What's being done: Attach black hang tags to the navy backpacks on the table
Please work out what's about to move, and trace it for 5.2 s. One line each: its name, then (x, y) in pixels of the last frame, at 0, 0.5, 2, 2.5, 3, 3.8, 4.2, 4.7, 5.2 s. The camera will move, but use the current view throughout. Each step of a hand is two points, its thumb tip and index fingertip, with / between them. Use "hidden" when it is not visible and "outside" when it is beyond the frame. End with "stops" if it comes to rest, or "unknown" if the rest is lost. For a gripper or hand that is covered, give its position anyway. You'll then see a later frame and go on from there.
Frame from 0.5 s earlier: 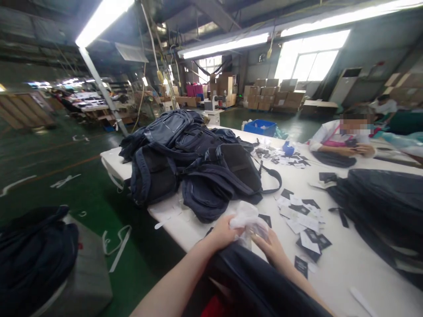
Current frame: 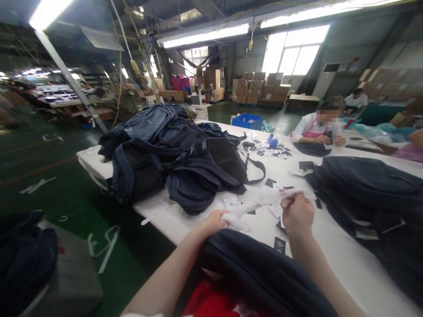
navy backpack: (264, 273) (263, 299) (268, 248) (239, 241) (213, 235) (216, 250) (210, 253) (229, 223) (243, 224)
crumpled white plastic bag: (248, 210) (233, 251) (264, 202) (226, 192) (179, 182) (238, 219) (235, 213) (171, 211) (178, 246)
left hand: (230, 224)/(233, 221) (225, 258)/(229, 250) (277, 209)/(273, 213) (238, 197)/(236, 198) (191, 179)/(192, 182) (237, 222)/(235, 214) (236, 212)/(242, 208) (184, 210)/(184, 210) (188, 232)/(184, 238)
right hand: (295, 188)/(288, 193) (258, 255)/(266, 257) unknown

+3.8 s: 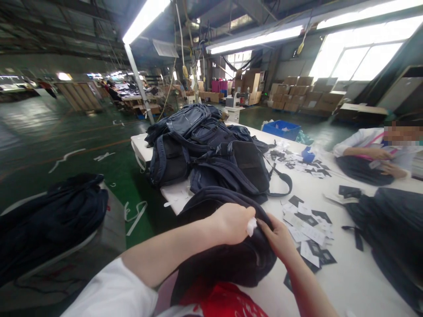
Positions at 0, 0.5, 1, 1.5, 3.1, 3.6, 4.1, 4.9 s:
navy backpack: (225, 248) (219, 250) (245, 230) (258, 237) (236, 245) (220, 227) (208, 213) (238, 238)
crumpled white plastic bag: (252, 226) (250, 219) (192, 200) (191, 234) (229, 205) (221, 199) (212, 192) (284, 245)
black hang tag: (290, 282) (290, 282) (290, 282) (290, 282) (290, 282) (290, 282) (295, 275) outside
left hand: (251, 229)/(250, 221) (251, 219)/(258, 216) (202, 202)/(202, 203) (201, 225)/(197, 229) (242, 213)/(236, 207) unknown
right hand: (261, 220)/(258, 216) (259, 230)/(256, 220) (285, 224)/(283, 212) (302, 219)/(301, 214) (286, 241)/(281, 227) (321, 254)/(320, 239) (294, 261)/(296, 265) (376, 316)/outside

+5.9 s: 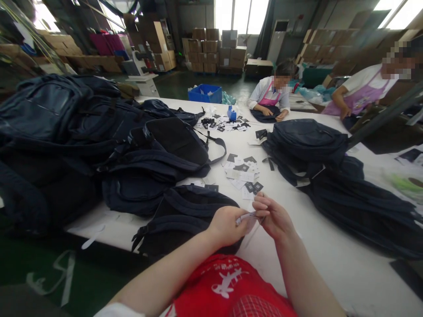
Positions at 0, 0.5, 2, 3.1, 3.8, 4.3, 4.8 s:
black hang tag: (246, 217) (247, 234) (238, 238) (239, 244) (230, 235) (224, 257) (223, 236)
left hand: (248, 221)/(248, 226) (246, 220)/(248, 229) (228, 250)/(234, 217) (229, 244)/(237, 217) (233, 240)/(240, 228) (230, 246)/(237, 241) (221, 248)/(239, 234)
right hand: (262, 195)/(265, 196) (253, 196)/(253, 200) (252, 228)/(253, 225) (243, 232)/(241, 238) (256, 225)/(259, 232) (233, 236)/(228, 232) (249, 217)/(245, 214)

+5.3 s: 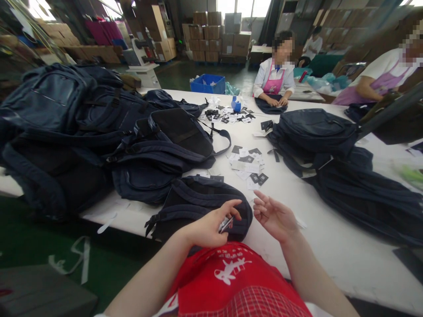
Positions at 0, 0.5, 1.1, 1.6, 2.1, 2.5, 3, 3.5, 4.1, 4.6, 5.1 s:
navy backpack: (197, 208) (197, 208) (202, 206) (205, 205) (201, 208) (196, 212) (192, 214) (196, 211) (187, 212) stops
crumpled white plastic bag: hidden hidden hidden hidden hidden hidden (201, 230) (205, 227) (210, 224) (210, 223) (219, 230)
black hang tag: (225, 225) (229, 229) (219, 232) (221, 230) (209, 231) (195, 231) (196, 231) (198, 230) (210, 213) (222, 205) (239, 206)
left hand: (222, 238)/(242, 205) (229, 240)/(247, 222) (228, 213)/(232, 219) (230, 211)/(233, 217) (218, 203)/(218, 211) (220, 205)/(222, 210) (222, 208)/(223, 217) (220, 212)/(218, 216) (217, 191)/(219, 201) (223, 187)/(229, 202) (232, 196)/(231, 201)
right hand: (269, 198)/(257, 192) (252, 204)/(249, 189) (247, 217)/(250, 213) (246, 209)/(248, 214) (236, 200)/(228, 194) (227, 203)/(219, 198) (223, 212)/(221, 212) (248, 205)/(256, 215) (218, 241)/(210, 211) (230, 209)/(224, 194) (240, 207)/(235, 193)

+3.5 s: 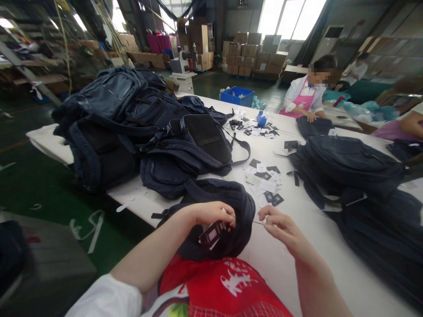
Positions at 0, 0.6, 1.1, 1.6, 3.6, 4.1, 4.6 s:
navy backpack: (211, 216) (203, 215) (203, 215) (203, 215) (232, 195) (368, 149) (363, 157)
crumpled white plastic bag: (216, 234) (220, 233) (222, 231) (228, 241) hidden hidden hidden
black hang tag: (211, 235) (225, 221) (239, 217) (254, 223) hidden (367, 187) (385, 189)
left hand: (234, 223)/(231, 227) (233, 201)/(234, 212) (241, 199)/(243, 216) (248, 210)/(245, 215) unknown
right hand: (264, 224)/(271, 237) (229, 253)/(227, 220) (245, 223)/(241, 206) (253, 224)/(250, 208) (256, 202)/(255, 203) outside (273, 199)/(274, 196)

